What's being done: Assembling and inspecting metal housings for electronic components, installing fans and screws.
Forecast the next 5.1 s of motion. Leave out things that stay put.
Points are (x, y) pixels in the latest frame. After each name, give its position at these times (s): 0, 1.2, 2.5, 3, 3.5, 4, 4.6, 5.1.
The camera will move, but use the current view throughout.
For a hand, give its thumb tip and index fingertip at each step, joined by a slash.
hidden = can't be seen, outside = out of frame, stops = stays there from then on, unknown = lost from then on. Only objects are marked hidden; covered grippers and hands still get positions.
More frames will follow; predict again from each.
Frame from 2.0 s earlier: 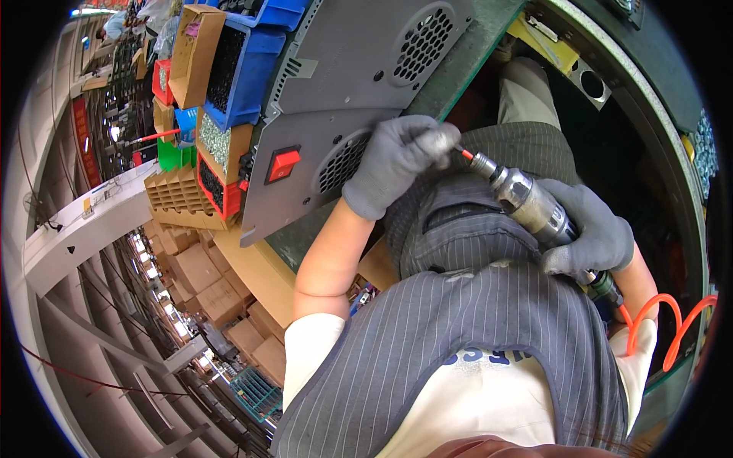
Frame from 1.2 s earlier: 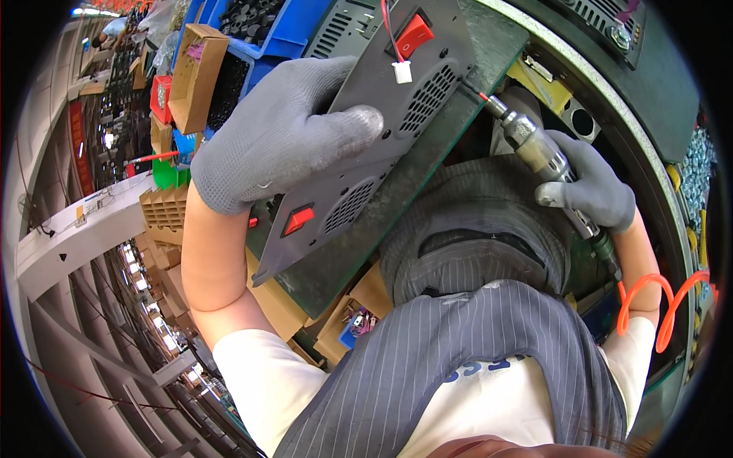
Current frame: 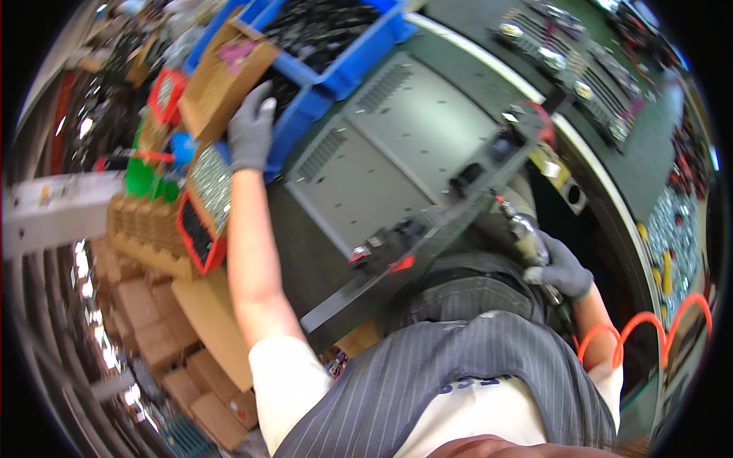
pneumatic screwdriver with orange hose: (529, 246) (594, 221) (576, 245) stops
grey L-shaped metal housing with fan: (361, 218) (361, 218) (372, 229) (281, 330) (323, 333) (324, 345) (316, 344) (291, 334)
grey L-shaped metal housing with fan: (447, 143) (447, 143) (467, 127) (525, 74) (354, 167) (399, 158) stops
left hand: (270, 100)/(268, 83) (230, 111)/(242, 89) (378, 296)/(357, 246) (229, 320)/(230, 293) (271, 309)/(279, 282) (256, 309)/(267, 280) (280, 289)/(258, 280) (216, 271)/(208, 273)
right hand: (530, 281)/(518, 237) (613, 210)/(601, 208) (554, 127)/(530, 104) (621, 77)/(601, 49) (349, 182)/(328, 164) (387, 331)/(366, 294) (381, 320)/(367, 293) (356, 305)/(345, 282)

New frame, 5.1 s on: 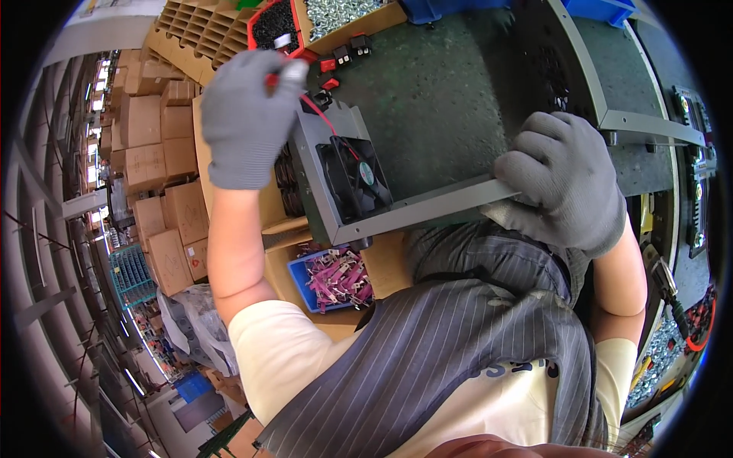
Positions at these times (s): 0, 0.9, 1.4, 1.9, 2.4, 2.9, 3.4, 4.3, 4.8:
grey L-shaped metal housing with fan: (384, 200) (393, 153) (398, 155) (411, 162) (398, 168) (410, 166) (473, 182) stops
grey L-shaped metal housing with fan: (596, 97) (596, 97) (596, 97) (596, 97) (596, 97) (596, 97) (596, 97) (590, 131) (593, 135)
louvered front panel with terminals and pink cable: (698, 206) (698, 206) (704, 206) (629, 107) (476, 45) (488, 43) (497, 38) stops
louvered front panel with terminals and pink cable: (691, 120) (691, 120) (691, 120) (691, 120) (691, 120) (691, 120) (691, 120) (687, 96) (651, 67)
left hand: (307, 68)/(284, 69) (421, 186)/(407, 140) (421, 183)/(408, 136) (417, 184)/(395, 153) (412, 192)/(378, 173) (421, 199)/(387, 162) (569, 91)/(591, 44) (606, 161)/(585, 120) (600, 163)/(588, 131)

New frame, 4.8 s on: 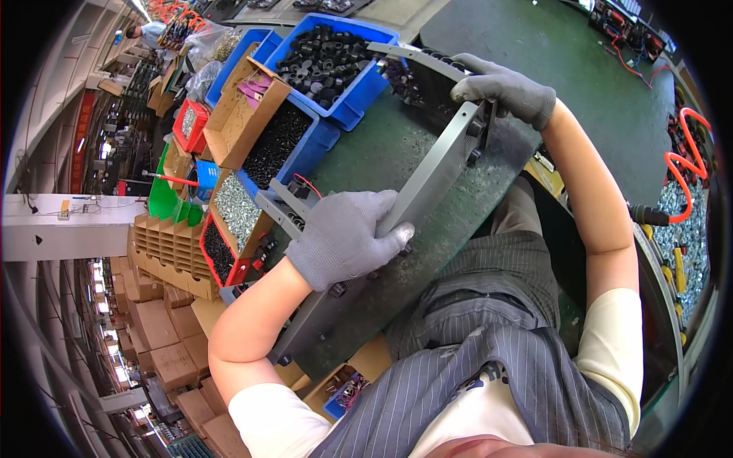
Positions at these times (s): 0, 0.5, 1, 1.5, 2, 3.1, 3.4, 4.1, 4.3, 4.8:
pneumatic screwdriver with orange hose: (636, 213) (636, 213) (636, 213) (636, 213) (602, 202) (598, 209) (599, 212) (611, 221) (619, 240) (537, 244)
louvered front panel with terminals and pink cable: (429, 80) (414, 88) (420, 90) stops
handful of small black screws: hidden hidden hidden hidden hidden (207, 241) (225, 249) (192, 286) (271, 358) (452, 259)
left hand: (407, 231)/(392, 213) (407, 232)/(387, 218) (191, 226)/(185, 211) (215, 242)/(211, 238) (221, 248)/(223, 242) (206, 239)/(213, 240) (229, 243)/(224, 248) (175, 279)/(186, 255) (261, 347)/(292, 326) (450, 248)/(469, 235)
right hand: (466, 90)/(448, 69) (451, 91)/(437, 87) (536, 160)/(517, 165) (637, 242)/(632, 244) (624, 210)/(608, 186) (609, 225)/(592, 195) (609, 226)/(590, 193) (614, 227)/(596, 207) (631, 264)/(612, 230) (548, 260)/(521, 237)

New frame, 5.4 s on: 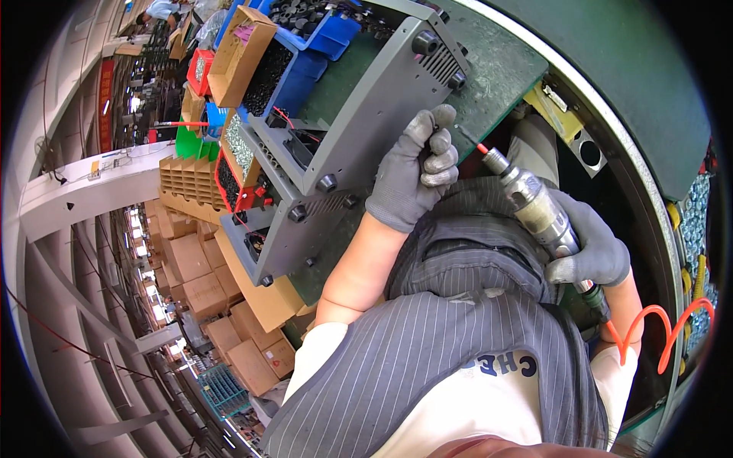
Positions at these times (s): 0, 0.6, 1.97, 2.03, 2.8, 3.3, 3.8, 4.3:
pneumatic screwdriver with orange hose: (541, 215) (526, 220) (558, 130) (558, 130) (528, 203) (529, 202) (528, 223) (512, 231)
grey L-shaped metal housing with fan: (364, 126) (364, 126) (394, 116) (393, 116) (372, 121) stops
handful of small black screws: (440, 132) (449, 133) hidden hidden (443, 165) (434, 153) (424, 151) (424, 153)
left hand: (423, 115)/(451, 114) (439, 114)/(460, 114) (406, 38)/(393, 46) (406, 40)/(395, 46) (441, 152)/(465, 143) (425, 142)/(447, 132) (416, 140)/(437, 132) (407, 137)/(427, 144)
right hand: (554, 280)/(527, 198) (538, 278)/(517, 206) (563, 182)/(541, 106) (561, 182)/(543, 105) (522, 241)/(520, 191) (521, 238)/(516, 189) (521, 278)/(511, 211) (509, 283)/(497, 219)

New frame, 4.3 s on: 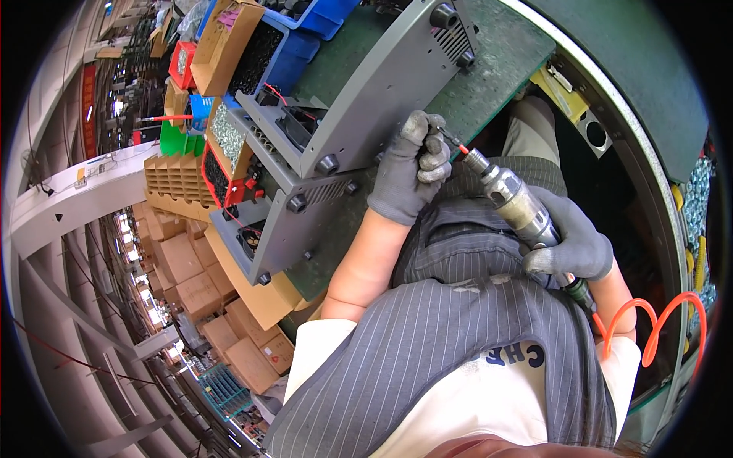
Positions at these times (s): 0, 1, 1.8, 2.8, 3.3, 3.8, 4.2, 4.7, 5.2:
pneumatic screwdriver with orange hose: (525, 213) (545, 182) (560, 122) (543, 174) (541, 174) (537, 197) (523, 205) (513, 225) (515, 225)
handful of small black screws: (433, 132) hidden hidden (439, 165) (433, 159) (426, 156) (423, 159) (400, 155) (423, 159)
left hand: (414, 115)/(436, 122) (472, 157)/(471, 154) (432, 64)/(419, 54) (432, 156)/(457, 145) (428, 153)/(452, 136) (419, 149)/(438, 125) (413, 145)/(430, 133) (388, 139)/(398, 188) (415, 140)/(401, 191)
right hand: (531, 267)/(511, 200) (558, 241)/(531, 170) (564, 157)/(544, 104) (544, 214)/(535, 163) (539, 214)/(532, 163) (541, 250)/(527, 180) (523, 264)/(512, 191) (518, 284)/(504, 215) (525, 289)/(509, 217)

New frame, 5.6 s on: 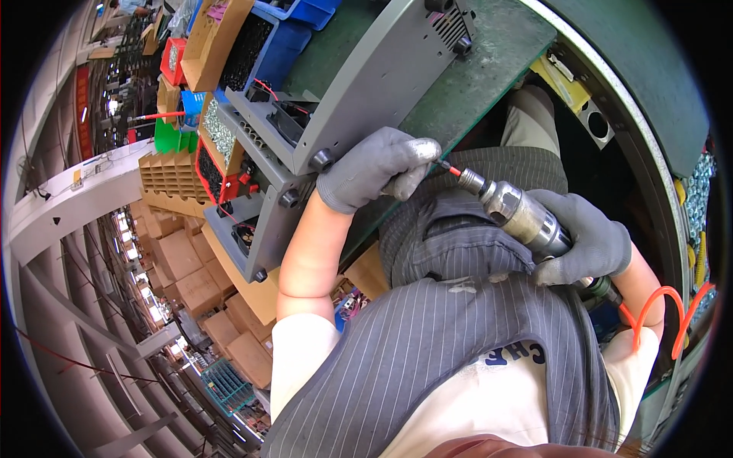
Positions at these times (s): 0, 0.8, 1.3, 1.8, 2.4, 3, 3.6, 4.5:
pneumatic screwdriver with orange hose: (528, 221) (553, 114) (550, 105) (549, 155) (544, 155) (514, 194) (460, 245) (435, 227)
grey L-shaped metal housing with fan: (366, 86) (377, 97) (380, 99) (388, 84) (397, 71) stops
handful of small black screws: (436, 161) hidden hidden hidden hidden (403, 190) (368, 188) hidden
left hand: (436, 143)/(416, 186) (407, 82)/(388, 73) (398, 83)/(382, 74) (402, 54)/(359, 52) (417, 188)/(428, 183) (396, 179)/(415, 161) (353, 182)/(386, 177) (315, 247)/(324, 233)
right hand: (543, 285)/(517, 212) (558, 146)/(541, 108) (556, 143)/(545, 91) (548, 196)/(545, 145) (543, 196)/(537, 143) (517, 246)/(505, 180) (467, 299)/(456, 230) (438, 276)/(427, 213)

